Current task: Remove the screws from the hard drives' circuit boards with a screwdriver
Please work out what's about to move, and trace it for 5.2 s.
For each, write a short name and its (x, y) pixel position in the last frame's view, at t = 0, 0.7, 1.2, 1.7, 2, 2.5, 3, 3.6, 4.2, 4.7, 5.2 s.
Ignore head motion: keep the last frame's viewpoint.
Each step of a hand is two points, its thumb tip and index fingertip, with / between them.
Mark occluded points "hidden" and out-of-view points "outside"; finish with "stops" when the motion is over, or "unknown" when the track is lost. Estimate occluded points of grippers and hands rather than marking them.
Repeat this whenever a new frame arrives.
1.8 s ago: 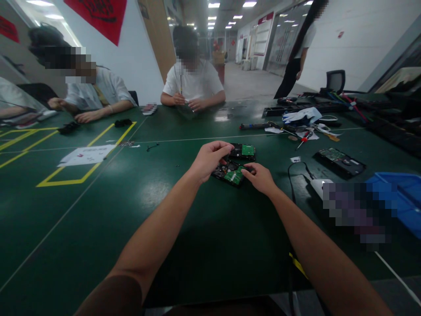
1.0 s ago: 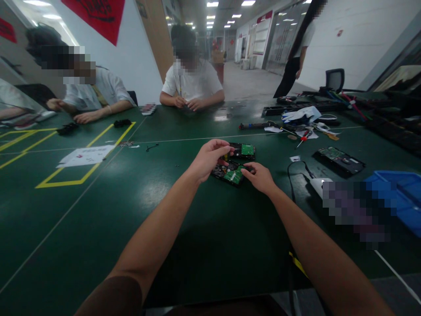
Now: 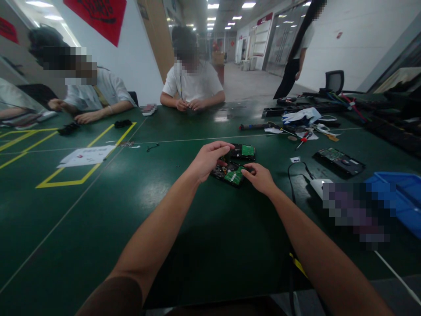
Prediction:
left hand: (231, 148)/(235, 149) (232, 147)/(231, 150) (231, 148)/(233, 148) (228, 147)/(230, 149) (227, 148)/(229, 147) (229, 146)/(230, 148) (230, 148)/(230, 148) (226, 146)/(230, 148) (224, 146)/(226, 146) (230, 147)/(232, 147) (226, 146)/(228, 146)

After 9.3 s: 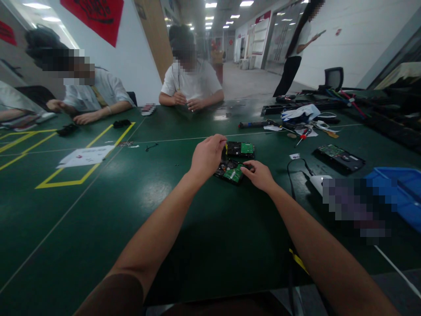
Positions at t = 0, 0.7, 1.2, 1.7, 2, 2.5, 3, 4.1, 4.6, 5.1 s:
left hand: (225, 144)/(229, 144) (226, 148)/(228, 148) (230, 146)/(228, 149) (229, 149)/(229, 148) (227, 149)/(231, 147) (233, 153)/(228, 152) (229, 150)/(232, 146) (231, 148)/(234, 146) (228, 147)/(228, 145) (226, 148)/(229, 145)

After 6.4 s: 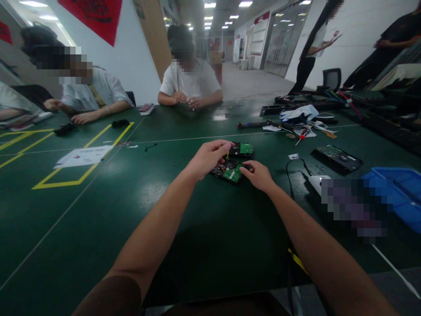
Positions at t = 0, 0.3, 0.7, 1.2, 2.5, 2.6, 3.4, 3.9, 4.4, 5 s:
left hand: (230, 145)/(235, 146) (233, 148)/(237, 147) (230, 147)/(230, 148) (227, 147)/(231, 149) (232, 148)/(228, 149) (232, 148)/(229, 149) (229, 147)/(229, 147) (234, 149)/(227, 151) (233, 148)/(229, 149) (227, 146)/(233, 145)

